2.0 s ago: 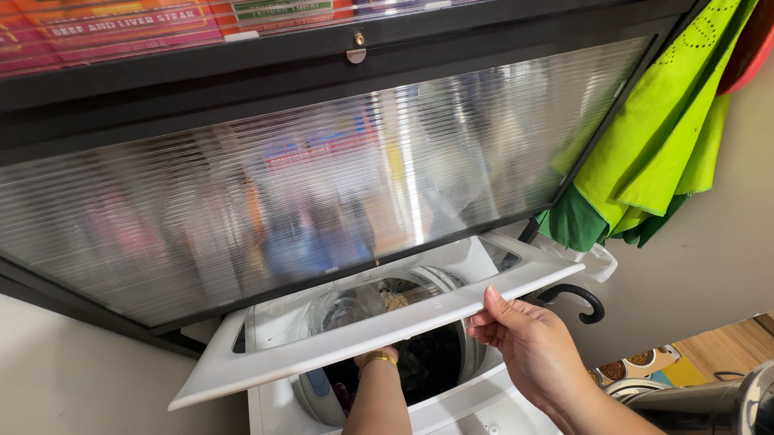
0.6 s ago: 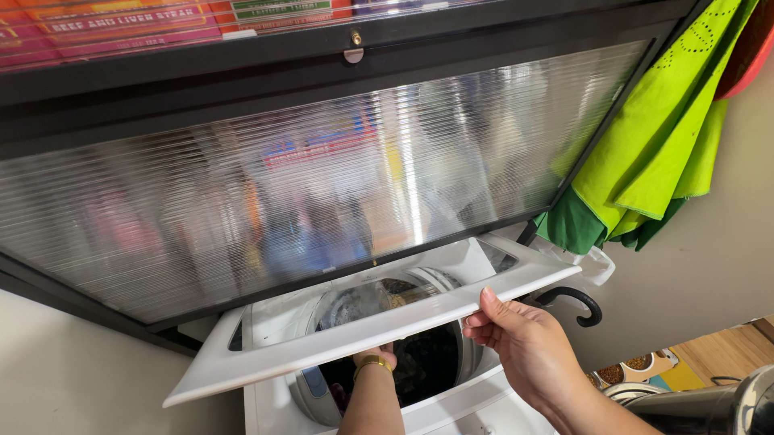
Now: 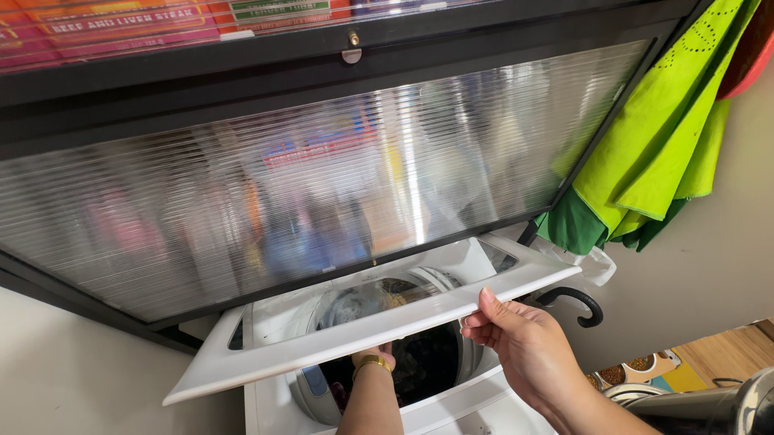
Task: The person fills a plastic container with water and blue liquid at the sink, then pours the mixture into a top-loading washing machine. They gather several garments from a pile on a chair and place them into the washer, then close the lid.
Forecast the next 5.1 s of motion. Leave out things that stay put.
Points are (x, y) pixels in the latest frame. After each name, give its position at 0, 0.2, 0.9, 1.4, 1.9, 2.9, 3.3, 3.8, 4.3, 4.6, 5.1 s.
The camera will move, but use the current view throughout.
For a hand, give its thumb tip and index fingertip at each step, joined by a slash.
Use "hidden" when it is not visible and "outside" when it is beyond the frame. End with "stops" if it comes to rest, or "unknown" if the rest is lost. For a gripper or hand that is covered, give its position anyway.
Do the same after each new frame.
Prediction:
clear round plastic container: (360, 311) (364, 309) (408, 325) (372, 318) (358, 316) (367, 310) (390, 316) (393, 310) (399, 318) (357, 314) (365, 312)
left hand: (361, 324)/(362, 322) (363, 325)/(362, 322) (374, 347)/(391, 315) (360, 324)/(357, 322) (366, 316)/(369, 314) (369, 324)/(374, 323) (372, 331)/(377, 335) (394, 321)/(402, 323) (384, 324)/(390, 329) (363, 304)/(366, 308) (363, 312)/(369, 315)

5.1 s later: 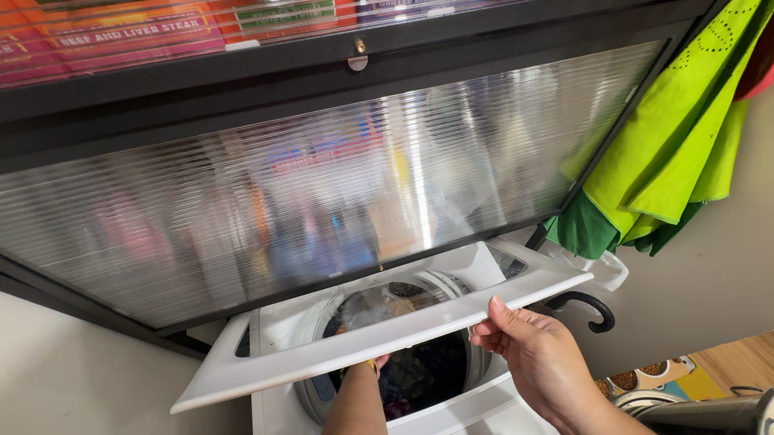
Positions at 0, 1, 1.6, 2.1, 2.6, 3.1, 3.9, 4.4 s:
white washing machine lid: (381, 318) (377, 321) (376, 327) (381, 318) (382, 323) (389, 323) (387, 350) (389, 348)
clear round plastic container: (373, 314) (399, 320) (395, 320) (390, 313) (383, 317) (380, 317) (360, 326) (363, 321)
left hand: (370, 314)/(376, 317) (370, 330)/(384, 329) (390, 331)/(404, 332) (386, 338)/(387, 352) (379, 317)/(378, 324) (373, 319)/(373, 322) (355, 342)/(344, 334) (355, 350)/(343, 338)
right hand: (502, 301)/(488, 327) (499, 301)/(485, 327) (498, 301)/(485, 328) (504, 296)/(491, 323) (505, 300)/(492, 327) (510, 301)/(497, 325) (494, 351)/(476, 368) (493, 360)/(477, 368)

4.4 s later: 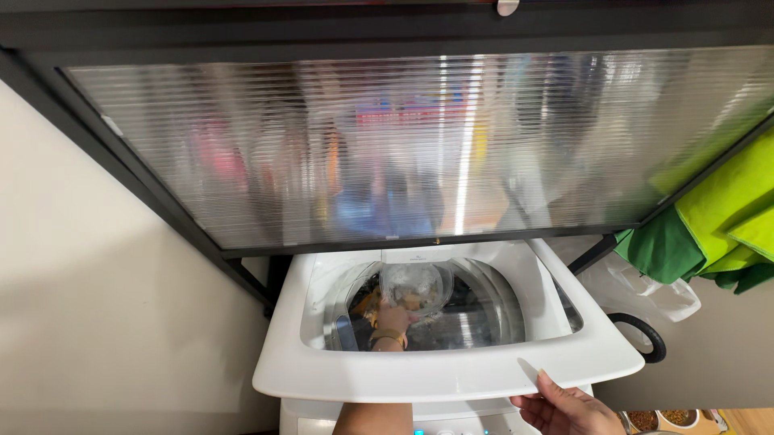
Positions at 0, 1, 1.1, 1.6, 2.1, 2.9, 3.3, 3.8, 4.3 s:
white washing machine lid: (441, 321) (453, 311) (451, 310) (449, 306) (456, 299) (464, 291) (478, 275) (474, 280) (471, 278)
clear round plastic container: (416, 288) (422, 293) (416, 297) (415, 310) (423, 299) (427, 317) (436, 307) (433, 279) (431, 277)
left hand: (402, 310)/(392, 296) (417, 308)/(406, 315) (410, 303)/(402, 312) (428, 316)/(410, 330) (419, 321)/(426, 292) (403, 325)/(408, 329) (411, 324)/(409, 317) (423, 268)/(428, 273) (418, 287)/(426, 290)
right hand: (547, 374)/(525, 375) (553, 362)/(535, 365) (553, 356)/(536, 363) (556, 340)/(535, 354) (565, 327)/(550, 344) (573, 316)/(553, 332) (592, 292)/(575, 305) (611, 297)/(586, 317) (614, 291)/(583, 310)

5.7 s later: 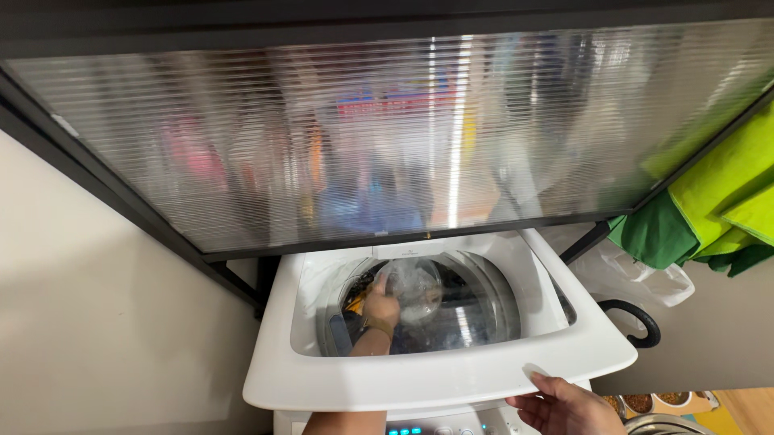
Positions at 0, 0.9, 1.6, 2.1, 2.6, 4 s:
white washing machine lid: (429, 320) (434, 335) (434, 322) (447, 286) (476, 263) (451, 370)
clear round plastic container: (409, 290) (425, 290) (434, 308) (433, 290) (446, 298) outside
left hand: (389, 297)/(386, 270) (410, 290)/(408, 283) (413, 297)/(419, 273) (433, 304)/(449, 286) (417, 288)/(400, 256) outside
right hand: (543, 375)/(528, 368) (547, 383)/(533, 387) (555, 377)/(538, 372) (591, 317)/(566, 336) (634, 298)/(603, 315) outside

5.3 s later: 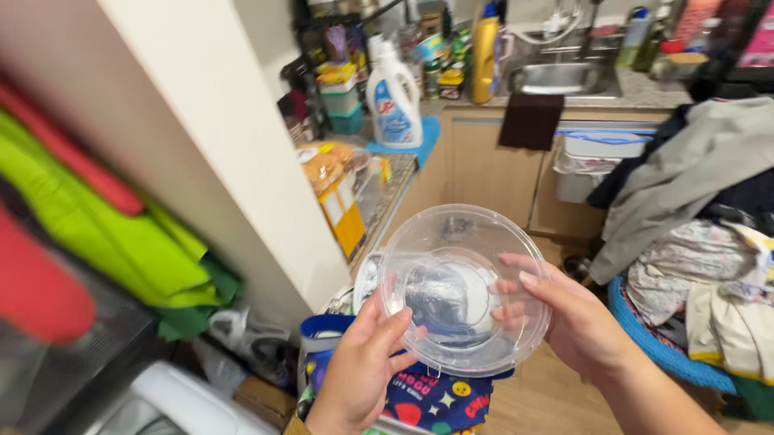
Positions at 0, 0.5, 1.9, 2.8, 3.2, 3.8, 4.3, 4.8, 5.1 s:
clear round plastic container: (464, 290) (615, 201) (586, 96) (602, 90) (602, 90) (602, 90) (602, 90) hidden hidden
black sock with white stripes: hidden hidden hidden (696, 224) (696, 224) outside (755, 233) outside outside
white, yellow and blue sock: hidden (716, 257) (716, 257) (716, 257) (716, 257) (689, 245) (726, 241) outside outside
white floral garment: (683, 266) (683, 266) (683, 266) (683, 266) (683, 266) (683, 266) (683, 266) (683, 266) (708, 254)
left hand: (403, 305)/(393, 278) (561, 217)/(545, 201) (572, 103)/(565, 111) (608, 194)/(608, 200) (669, 241)/(646, 245) (643, 236)/(636, 239) (734, 242)/(728, 247) (714, 235)/(699, 227) (702, 225)/(693, 222)
right hand: (530, 267)/(504, 250) (658, 198)/(616, 197) (656, 132)/(640, 141) (710, 227)/(751, 233) (706, 236)/(728, 213) outside (771, 239)/(764, 232) outside outside

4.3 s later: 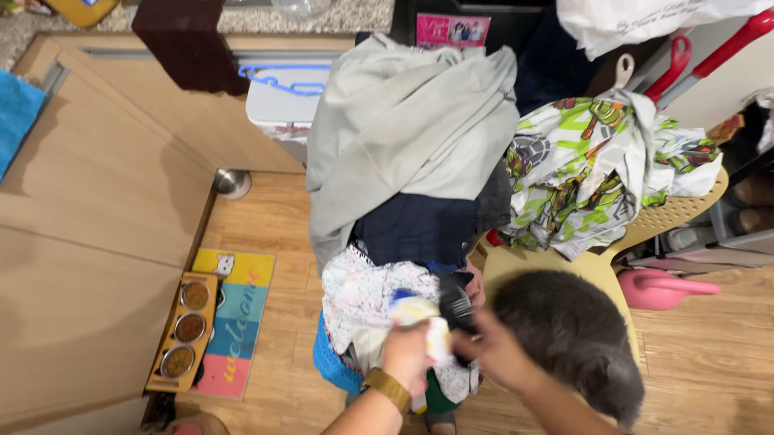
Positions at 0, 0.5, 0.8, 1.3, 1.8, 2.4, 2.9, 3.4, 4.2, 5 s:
black sock with white stripes: (457, 304) (547, 285) (565, 287) (511, 318) stops
white, yellow and blue sock: (420, 319) (525, 302) (540, 301) (484, 348) stops
white floral garment: (369, 296) (369, 296) (436, 316) (407, 359) outside (196, 419) outside outside outside outside
small plain black garment: hidden (453, 275) (453, 275) (453, 275) (453, 275) (408, 275) (445, 347) stops
cream and yellow garment: (369, 347) (369, 347) (369, 347) (369, 347) (369, 347) (369, 347) (369, 347) (369, 347) (369, 347) outside
left hand: (427, 321)/(428, 321) (401, 315)/(395, 290) (382, 303)/(374, 295) (364, 343)/(353, 326) outside (248, 399)/(250, 390) (210, 430)/(213, 423) outside outside outside
right hand: (463, 327)/(466, 306) (538, 306)/(546, 297) (551, 306)/(561, 299) (480, 342)/(489, 306) (396, 316)/(402, 279) (437, 300)/(437, 288) (416, 357)/(434, 317) (264, 432)/(263, 397) (286, 350)/(274, 341) outside/(200, 423)

